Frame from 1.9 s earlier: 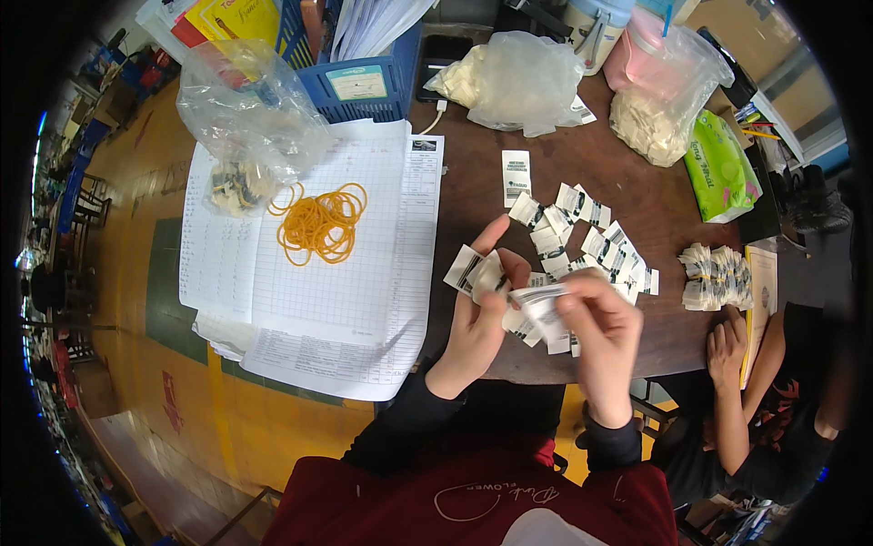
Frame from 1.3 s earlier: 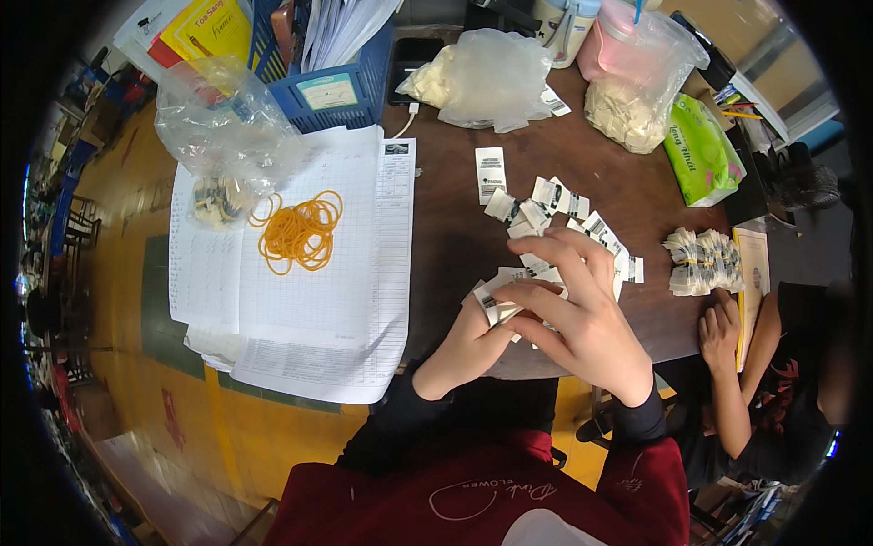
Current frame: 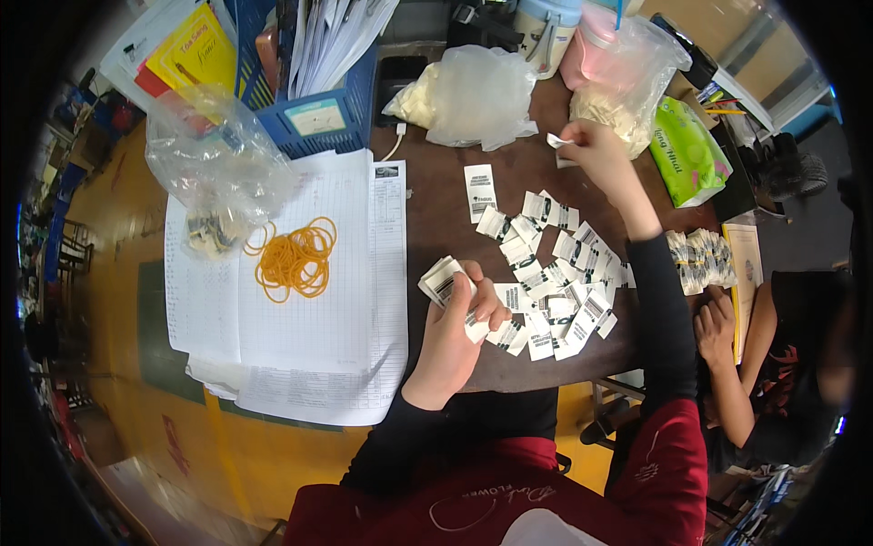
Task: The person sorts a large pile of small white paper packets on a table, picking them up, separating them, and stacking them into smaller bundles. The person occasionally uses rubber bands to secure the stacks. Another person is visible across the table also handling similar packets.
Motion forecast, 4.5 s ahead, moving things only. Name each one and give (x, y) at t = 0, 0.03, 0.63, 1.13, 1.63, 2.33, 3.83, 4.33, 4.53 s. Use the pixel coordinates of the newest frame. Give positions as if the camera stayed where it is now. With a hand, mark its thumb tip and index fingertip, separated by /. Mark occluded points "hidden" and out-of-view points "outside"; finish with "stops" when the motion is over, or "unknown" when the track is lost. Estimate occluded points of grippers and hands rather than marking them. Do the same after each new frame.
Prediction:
stack of white paper packets: (449, 289) (449, 289) (444, 288) (412, 294) (465, 292) (436, 288) (406, 296) (408, 295) (419, 299)
pile of loose white paper packets: (559, 273) (559, 273) (559, 273) (559, 273) (559, 273) (559, 273) (465, 239) (470, 242) (504, 228)
left hand: (453, 273)/(483, 279) (452, 273)/(484, 281) (437, 264)/(478, 260) (426, 273)/(449, 281) (486, 285)/(503, 285) (447, 269)/(461, 281) (421, 275)/(428, 288) (405, 275)/(434, 274) (401, 280)/(448, 281)
right hand: (557, 150)/(558, 142) (559, 160)/(560, 147) (521, 301)/(523, 241) (534, 324)/(533, 308) (536, 323)/(538, 304) (584, 170)/(631, 151) (480, 258)/(473, 232) (507, 270)/(512, 237) (511, 264)/(516, 251)

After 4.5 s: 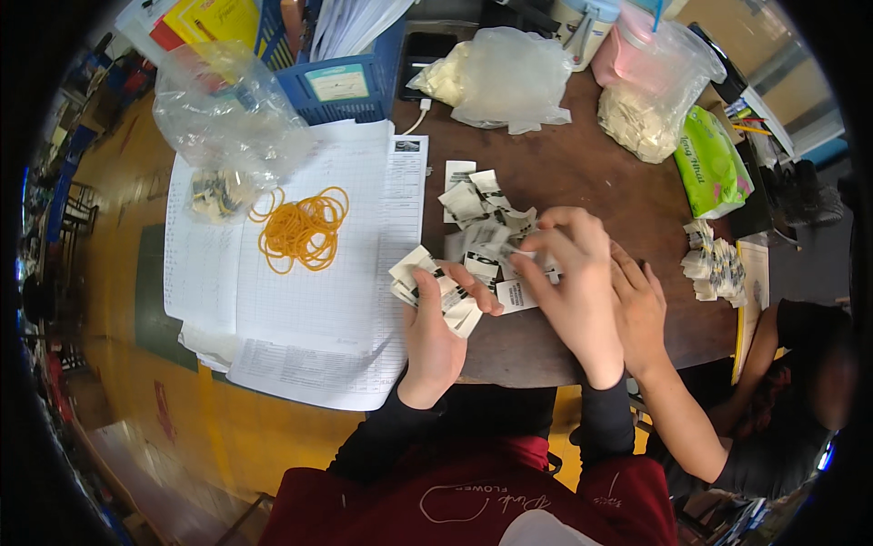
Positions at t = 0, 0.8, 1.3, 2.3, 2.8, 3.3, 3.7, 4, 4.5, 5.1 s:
stack of white paper packets: (430, 287) (471, 289) (478, 297) (454, 287) (490, 302) (486, 308) (477, 299) (477, 296) (493, 305) (475, 292)
left hand: (413, 265)/(461, 271) (496, 286)/(518, 265) (502, 293)/(518, 289) (458, 275)/(493, 267) (495, 305)/(519, 282) (498, 294)/(515, 290) (504, 292)/(505, 297) (471, 273)/(510, 286) (505, 292)/(529, 300) (486, 292)/(509, 285)
right hand: (528, 260)/(535, 247) (526, 278)/(527, 262) (583, 292)/(585, 280) (522, 305)/(528, 292) (516, 296)/(521, 272) (553, 280)/(552, 244) (578, 211)/(595, 181) (630, 235)/(638, 205) (539, 295)/(523, 243) (566, 285)/(566, 279)

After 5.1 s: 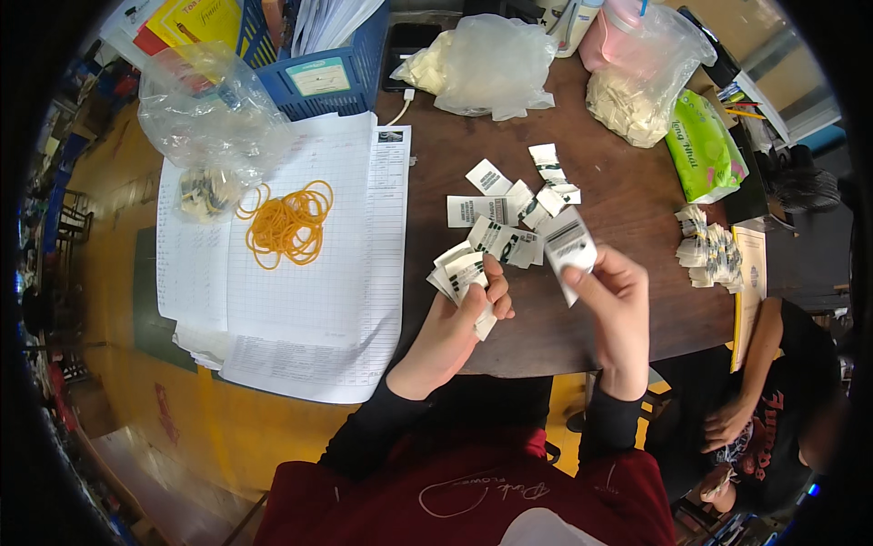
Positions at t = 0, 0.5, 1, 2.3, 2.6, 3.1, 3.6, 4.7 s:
stack of white paper packets: (462, 281) (430, 292) (441, 284) (431, 286) (441, 285) (448, 291) (451, 284) (442, 278)
left hand: (473, 281)/(497, 274) (418, 269)/(454, 282) (447, 270)/(472, 272) (432, 267)/(460, 270) (427, 260)/(462, 269) (423, 263)/(464, 277) (467, 281)/(479, 260) (458, 282)/(467, 262)
right hand: (555, 273)/(555, 266) (514, 270)/(520, 241) (531, 278)/(524, 266) (512, 314)/(504, 274) (523, 301)/(524, 278) (517, 314)/(524, 285) (517, 289)/(530, 279) (561, 194)/(566, 178)

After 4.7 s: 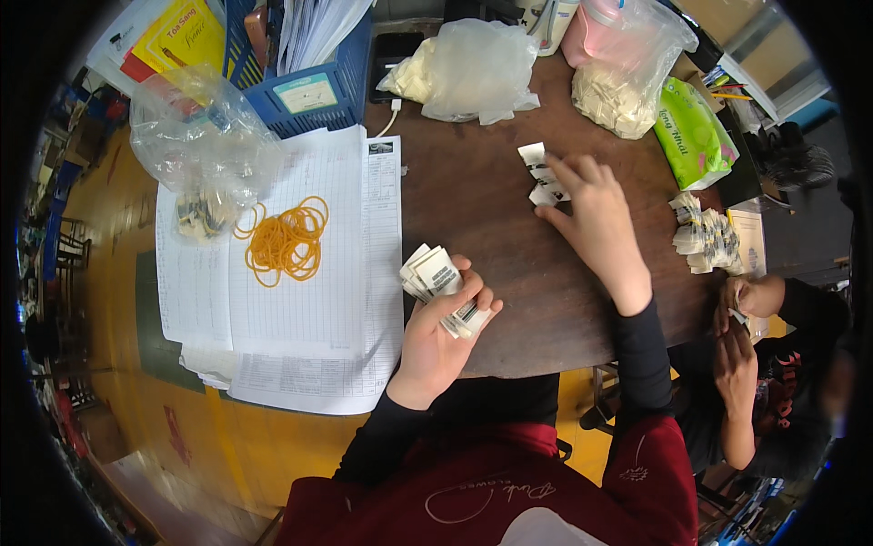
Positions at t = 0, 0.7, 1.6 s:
stack of white paper packets: (441, 284) (467, 302) (475, 305)
creased white paper packets: (543, 176) (543, 319) (520, 323)
left hand: (457, 287)/(464, 266) (412, 266)/(503, 278) (534, 345)/(513, 282)
right hand: (553, 192)/(557, 176) (522, 305)/(505, 306) (517, 270)/(515, 247)

